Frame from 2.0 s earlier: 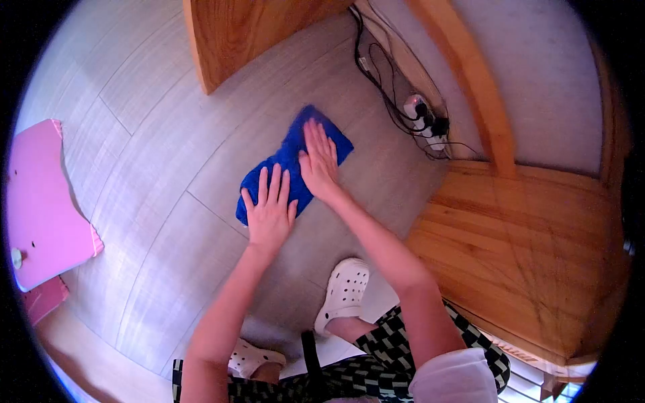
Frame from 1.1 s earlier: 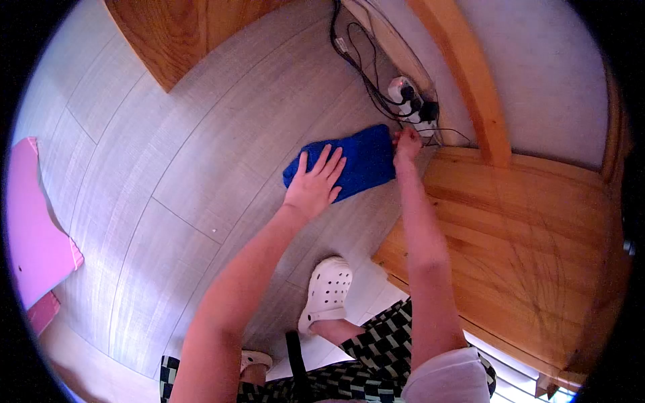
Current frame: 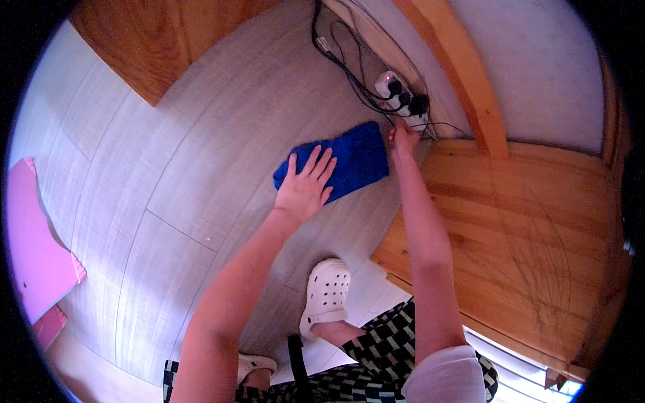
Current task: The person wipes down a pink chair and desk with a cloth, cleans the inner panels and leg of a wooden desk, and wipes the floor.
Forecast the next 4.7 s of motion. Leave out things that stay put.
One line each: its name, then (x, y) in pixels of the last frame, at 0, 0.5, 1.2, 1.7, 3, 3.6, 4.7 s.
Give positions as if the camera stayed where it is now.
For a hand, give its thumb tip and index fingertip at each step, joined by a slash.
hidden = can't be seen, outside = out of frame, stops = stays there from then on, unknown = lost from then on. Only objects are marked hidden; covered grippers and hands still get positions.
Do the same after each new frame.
blue cloth: (338, 163) (336, 164) (334, 164) (358, 181) (385, 166) (306, 146) (157, 224)
small red and silver wrapper: hidden (386, 127) (322, 157) (347, 171) (381, 152) (291, 150) (136, 245)
right hand: (396, 119)/(395, 121) (387, 111)/(388, 112) (370, 137)/(369, 129) (384, 153)/(400, 169) (409, 149)/(421, 153) (321, 105)/(341, 96) (144, 196)/(151, 160)

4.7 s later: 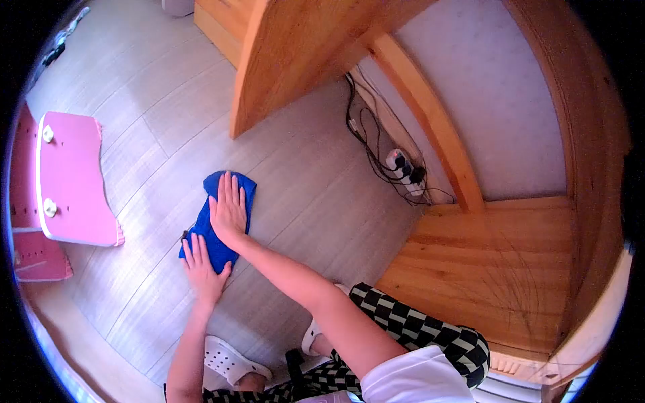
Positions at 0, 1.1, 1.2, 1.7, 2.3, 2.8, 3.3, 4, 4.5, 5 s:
blue cloth: (216, 222) (240, 243) (264, 230) (403, 112) (410, 79) (402, 64) (411, 81) (431, 118) (443, 142) (454, 168)
small red and silver wrapper: (186, 235) (171, 236) stops
left hand: (228, 264)/(198, 235) (211, 256)/(206, 244) (230, 240)/(229, 231) (382, 125)/(399, 103) (404, 75)/(418, 68) (390, 58)/(402, 46) (410, 77)/(421, 63) (431, 118)/(447, 109) (446, 144)/(456, 137) (459, 176)/(468, 165)
right hand: (212, 198)/(225, 175) (235, 237)/(239, 220) (254, 217)/(253, 212) (437, 99)/(448, 90) (423, 91)/(429, 81) (402, 68)/(413, 60) (418, 88)/(428, 78) (444, 133)/(453, 122) (453, 155)/(465, 147) (461, 180)/(473, 174)

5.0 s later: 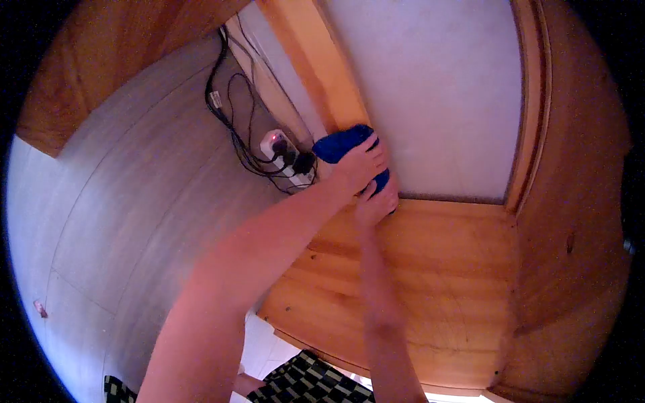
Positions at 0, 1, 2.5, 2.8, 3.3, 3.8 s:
blue cloth: (363, 161) (349, 120) hidden (228, 104) (188, 246) (115, 319)
left hand: (369, 174)/(384, 159) (347, 113)/(371, 115) unknown
right hand: (372, 179)/(390, 171) (356, 140)/(383, 130) unknown

